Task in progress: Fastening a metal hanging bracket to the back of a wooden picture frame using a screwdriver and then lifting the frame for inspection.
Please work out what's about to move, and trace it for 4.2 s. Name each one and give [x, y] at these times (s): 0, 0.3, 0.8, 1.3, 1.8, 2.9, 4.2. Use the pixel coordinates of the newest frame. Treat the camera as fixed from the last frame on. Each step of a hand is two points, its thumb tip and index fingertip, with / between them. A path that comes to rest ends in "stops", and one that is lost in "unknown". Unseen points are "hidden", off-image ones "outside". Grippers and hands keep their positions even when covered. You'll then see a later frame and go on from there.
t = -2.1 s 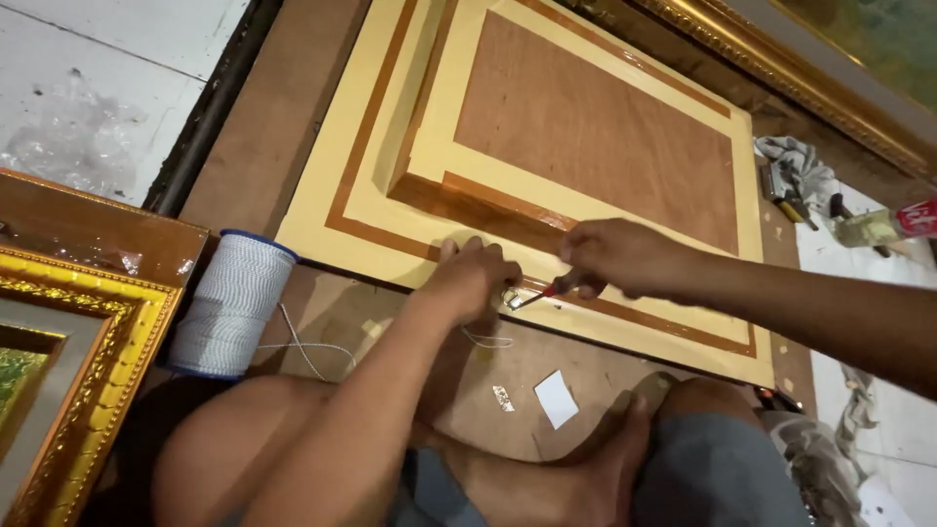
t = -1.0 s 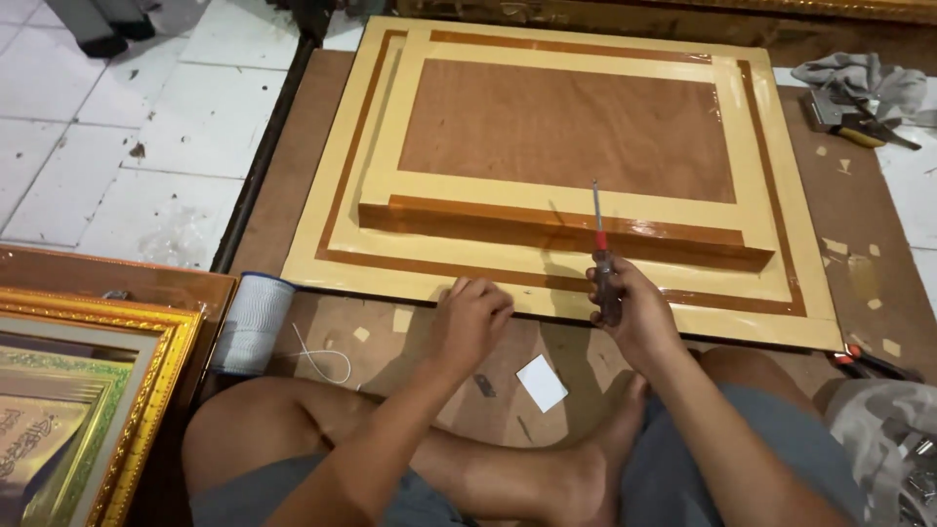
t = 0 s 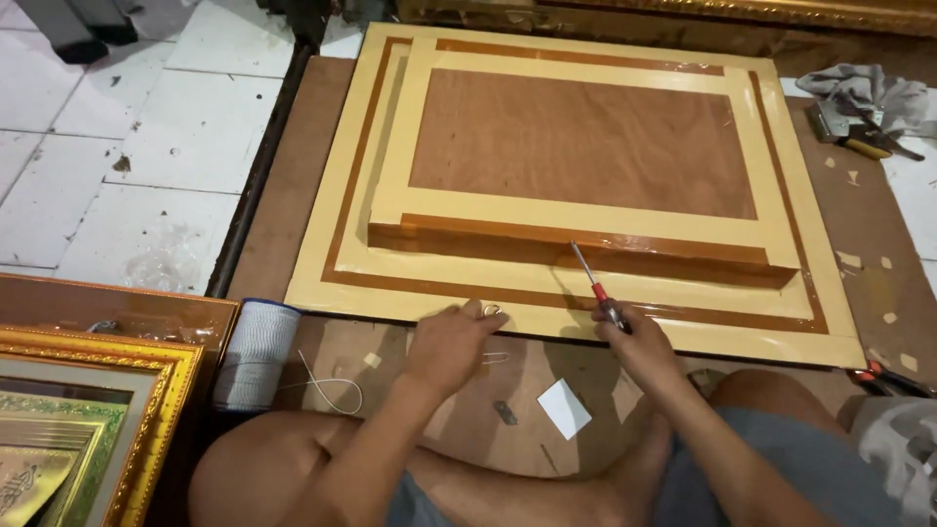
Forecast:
red-handled screwdriver: [600, 291] [562, 302] [502, 277] [587, 285] outside outside outside
metal ring hanging bracket: [492, 310] [495, 317] [489, 312] [529, 318] [529, 318] hidden hidden
left hand: [478, 335]/[503, 326] [470, 321]/[492, 326] [475, 314]/[484, 298] [493, 309]/[497, 295] outside [891, 478]/[921, 462] [879, 476]/[935, 488]
right hand: [594, 327]/[598, 314] [562, 332]/[571, 322] [505, 322]/[521, 309] [582, 335]/[600, 326] outside outside outside

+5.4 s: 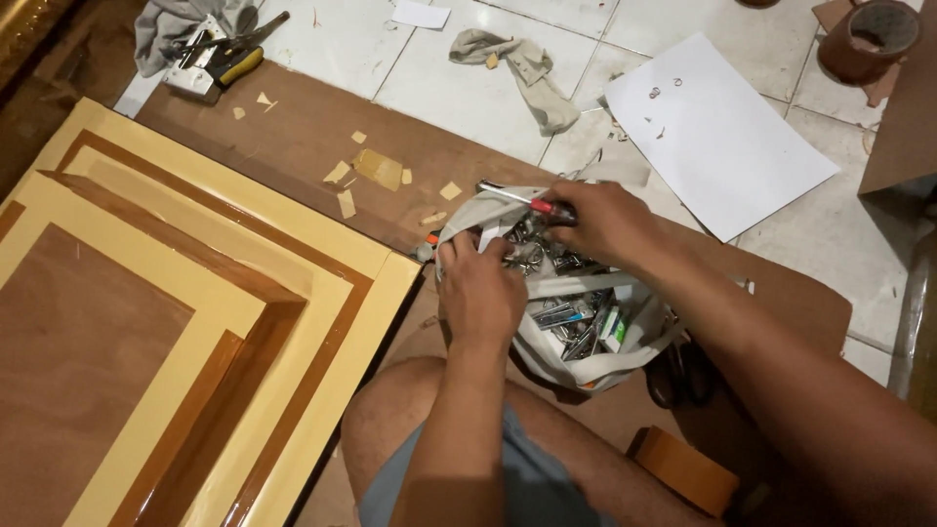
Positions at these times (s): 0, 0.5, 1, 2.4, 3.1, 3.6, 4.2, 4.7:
red-handled screwdriver: [537, 205] [532, 222] [548, 185] [529, 193] [569, 192] [480, 211] outside outside
small metal screw: hidden hidden hidden hidden [544, 240] [420, 282] hidden hidden
left hand: [504, 273]/[509, 257] [477, 273]/[495, 243] [506, 266]/[511, 226] [508, 273]/[516, 239] [541, 256]/[538, 236] [423, 285]/[411, 277] outside outside
right hand: [554, 236]/[545, 206] [544, 257]/[532, 230] [553, 222]/[546, 196] [541, 230]/[535, 197] [553, 236]/[557, 221] [459, 256]/[468, 231] outside outside

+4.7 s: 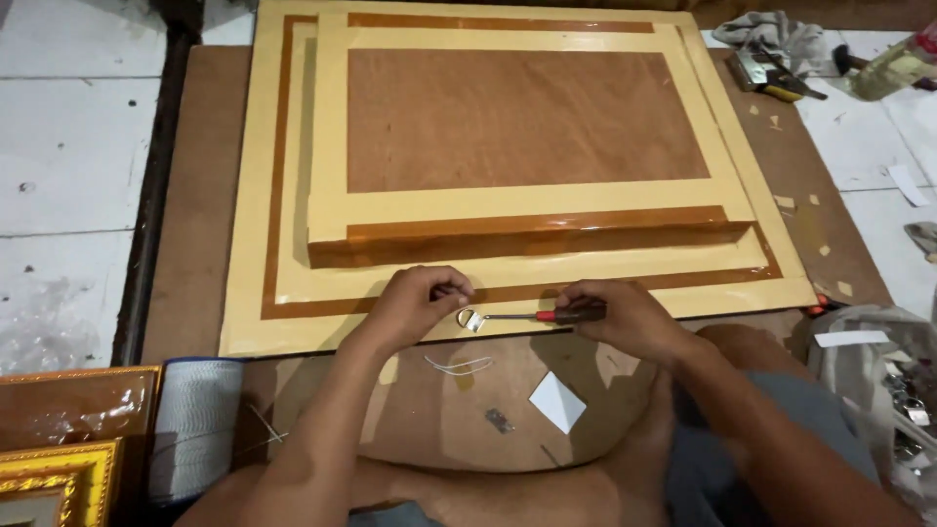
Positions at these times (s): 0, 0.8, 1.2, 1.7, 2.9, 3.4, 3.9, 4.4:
red-handled screwdriver: [546, 316] [543, 283] [544, 285] [539, 289] [501, 285] [499, 280] [491, 279] [478, 289]
small metal screw: hidden [486, 305] [488, 307] [484, 311] [480, 316] [469, 324] [468, 324] [455, 333]
left hand: [467, 305]/[474, 295] [483, 315]/[482, 312] [481, 313]/[482, 311] [484, 315]/[481, 311] [446, 311]/[485, 308] [439, 306]/[442, 301] [424, 339]/[433, 310] [428, 310]/[427, 288]
right hand: [578, 333]/[558, 306] [583, 281]/[553, 270] [587, 280]/[555, 267] [579, 285]/[553, 270] [523, 275]/[507, 280] [530, 262]/[512, 274] [485, 268]/[496, 269] [496, 266]/[477, 282]

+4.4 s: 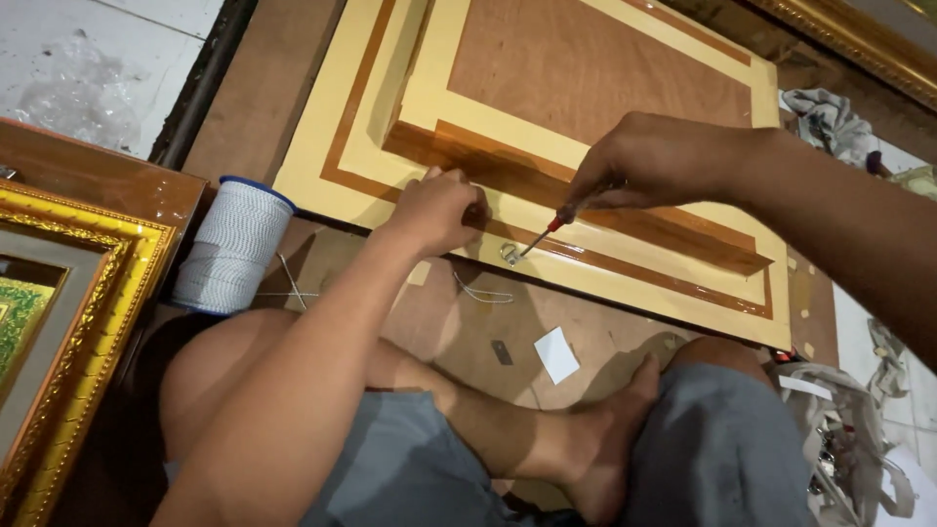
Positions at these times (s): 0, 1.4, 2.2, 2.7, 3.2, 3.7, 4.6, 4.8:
left hand: [475, 236]/[478, 217] [481, 247]/[486, 229] [477, 263]/[487, 230] [470, 274]/[493, 218] [467, 283]/[501, 211] stops
right hand: [583, 208]/[558, 218] [600, 215]/[563, 227] [579, 207]/[564, 210] [629, 208]/[577, 217] [608, 211]/[586, 170] [592, 177]/[591, 193] [611, 192]/[571, 198] [586, 168]/[583, 189]

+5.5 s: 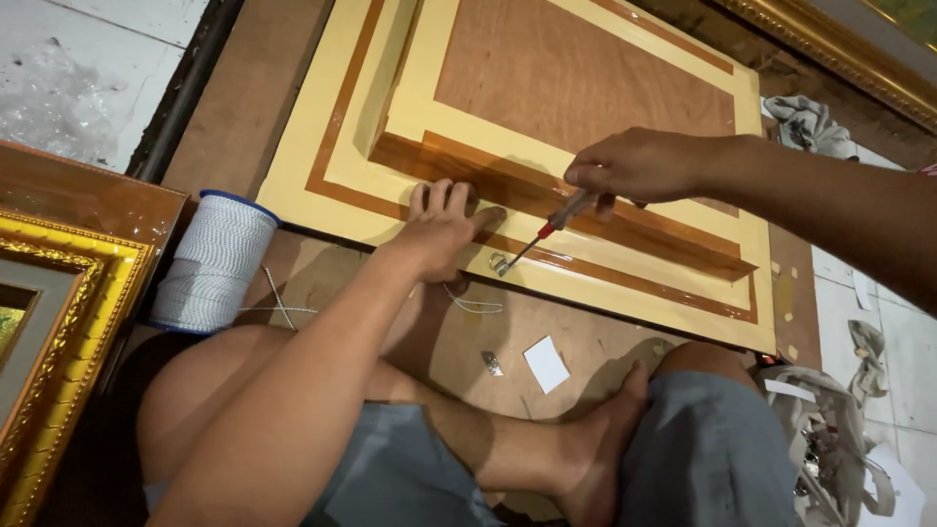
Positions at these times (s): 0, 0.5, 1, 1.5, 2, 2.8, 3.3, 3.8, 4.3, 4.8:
right hand: [572, 181]/[583, 201] [564, 180]/[571, 203] [576, 220]/[543, 207] [598, 211]/[556, 218] [597, 231]/[556, 191] [603, 215]/[560, 237] [605, 225]/[561, 205] [569, 203]/[570, 211] [553, 224]/[538, 227] [581, 223]/[550, 235]

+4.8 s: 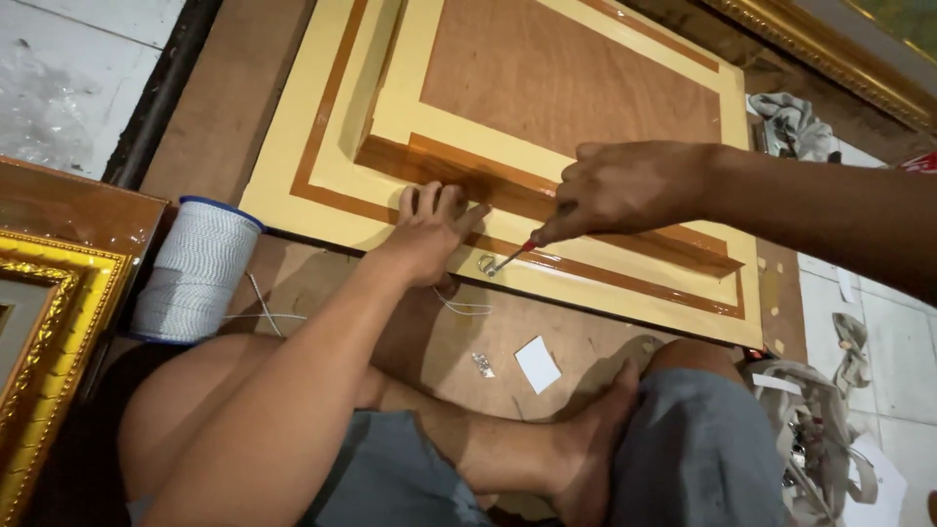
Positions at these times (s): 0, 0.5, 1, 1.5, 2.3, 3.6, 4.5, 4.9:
left hand: [448, 292]/[479, 212] [444, 283]/[472, 214] [446, 293]/[479, 211] [447, 294]/[482, 235] [462, 293]/[478, 257] [467, 286]/[490, 254] [473, 289]/[492, 256] [474, 287]/[489, 257]
right hand: [570, 225]/[539, 238] [569, 230]/[539, 194] [551, 202]/[544, 201] [528, 228]/[512, 229] [560, 225]/[548, 217] [576, 237]/[545, 241] [557, 235]/[541, 232] [573, 226]/[544, 234]

